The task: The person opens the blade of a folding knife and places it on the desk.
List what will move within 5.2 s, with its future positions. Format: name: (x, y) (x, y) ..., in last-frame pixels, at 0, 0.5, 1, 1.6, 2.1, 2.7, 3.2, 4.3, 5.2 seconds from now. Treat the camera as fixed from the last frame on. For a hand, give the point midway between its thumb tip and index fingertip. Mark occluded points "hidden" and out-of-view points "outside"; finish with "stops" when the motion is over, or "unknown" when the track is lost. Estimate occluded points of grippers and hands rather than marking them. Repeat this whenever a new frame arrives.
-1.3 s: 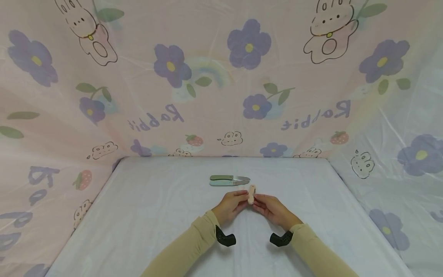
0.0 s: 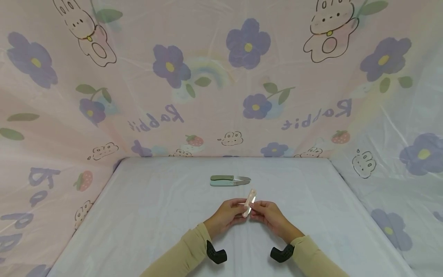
pink folding knife: (249, 203) (247, 205) (246, 202) (246, 204) (243, 206) (238, 206) (235, 209) (234, 218) (235, 236)
left hand: (250, 206) (247, 207) (247, 205) (247, 208) (243, 208) (235, 209) (231, 212) (228, 221) (227, 238)
right hand: (252, 208) (252, 210) (250, 209) (251, 212) (253, 215) (254, 213) (256, 213) (258, 219) (258, 230)

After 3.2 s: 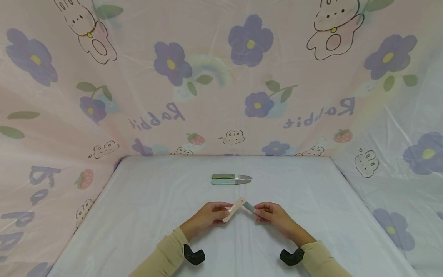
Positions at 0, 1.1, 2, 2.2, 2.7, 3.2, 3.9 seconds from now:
pink folding knife: (237, 208) (235, 217) (236, 235) (237, 230) (236, 221) (236, 209) (233, 192)
left hand: (233, 211) (229, 220) (228, 238) (229, 234) (226, 220) (222, 207) (217, 190)
right hand: (258, 212) (259, 218) (260, 229) (260, 225) (262, 220) (261, 208) (255, 193)

